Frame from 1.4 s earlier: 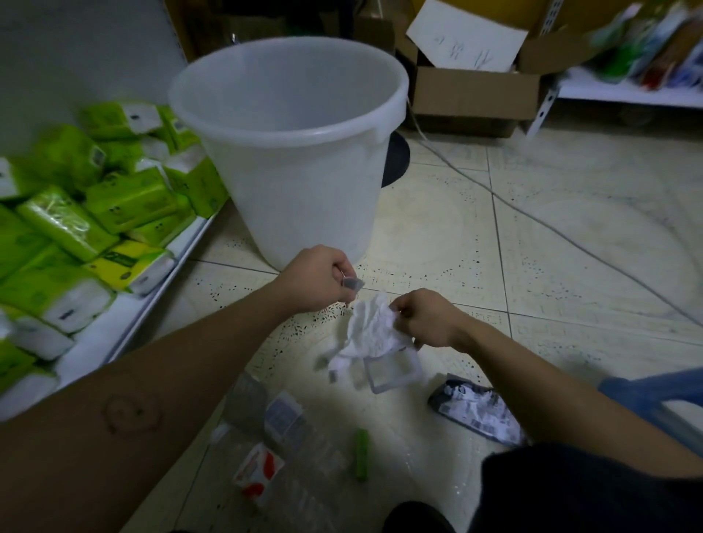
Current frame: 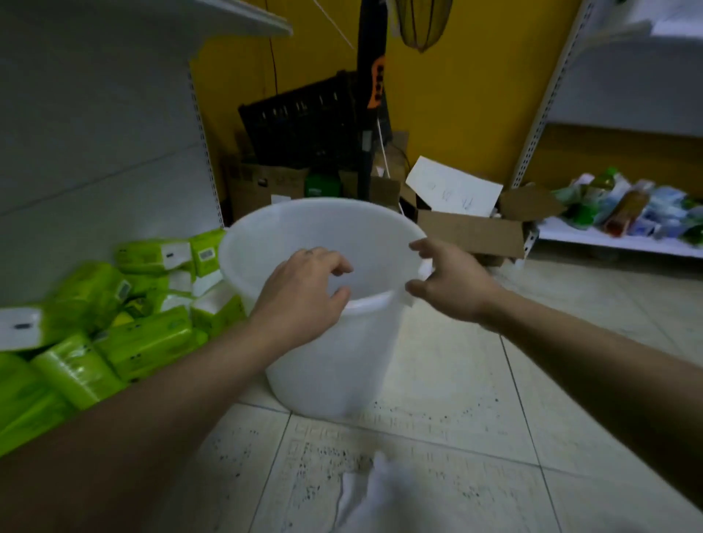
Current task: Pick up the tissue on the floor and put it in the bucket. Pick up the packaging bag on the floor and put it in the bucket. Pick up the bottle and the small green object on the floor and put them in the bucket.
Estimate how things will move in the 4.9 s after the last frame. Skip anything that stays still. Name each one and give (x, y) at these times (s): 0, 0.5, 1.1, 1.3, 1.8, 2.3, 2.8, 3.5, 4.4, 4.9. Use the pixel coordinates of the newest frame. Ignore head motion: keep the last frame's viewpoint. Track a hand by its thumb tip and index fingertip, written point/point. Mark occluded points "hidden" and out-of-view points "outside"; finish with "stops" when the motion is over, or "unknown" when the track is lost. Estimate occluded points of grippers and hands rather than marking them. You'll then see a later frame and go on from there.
white tissue: (370, 497) (370, 497) (370, 497) (455, 490) (437, 512) (448, 251) hidden hidden hidden hidden
dark packaging bag with white label: outside outside outside outside outside (493, 284) hidden hidden hidden hidden
clear bottle with blue label: outside outside outside outside outside outside outside outside (371, 530) (404, 294)
translucent plastic grid frame: outside outside outside outside hidden hidden hidden hidden (280, 503) (282, 279)
left hand: (349, 285)/(349, 264) (417, 485)/(412, 451) (414, 521)/(404, 508) (436, 524)/(435, 488) (407, 506)/(417, 501) (417, 249)/(426, 246) (330, 294)/(331, 266) outside (314, 466)/(295, 472) (283, 226)/(287, 235)
right hand: (406, 283)/(411, 238) (464, 520)/(458, 467) outside outside outside (492, 276)/(494, 265) (363, 281)/(390, 235) outside outside/(396, 524) (431, 325)/(437, 297)

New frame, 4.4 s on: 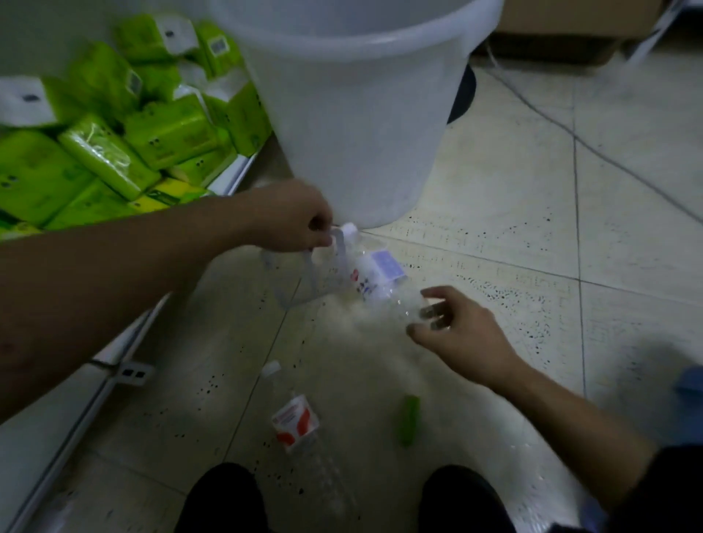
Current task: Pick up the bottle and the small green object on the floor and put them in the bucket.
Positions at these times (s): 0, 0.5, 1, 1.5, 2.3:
clear bottle with blue label: (387, 286) outside hidden hidden hidden
clear bottle with red label: (306, 442) (306, 442) (306, 442) (306, 442) (384, 223)
small green box: (409, 420) (409, 420) (409, 420) (409, 420) (455, 252)
translucent plastic grid frame: (308, 271) outside hidden hidden hidden
left hand: (335, 236)/(317, 240) outside outside (311, 397)/(353, 352) (382, 253)/(365, 223)
right hand: (404, 330)/(415, 293) outside (420, 71)/(434, 21) (413, 425)/(392, 361) (470, 263)/(466, 251)

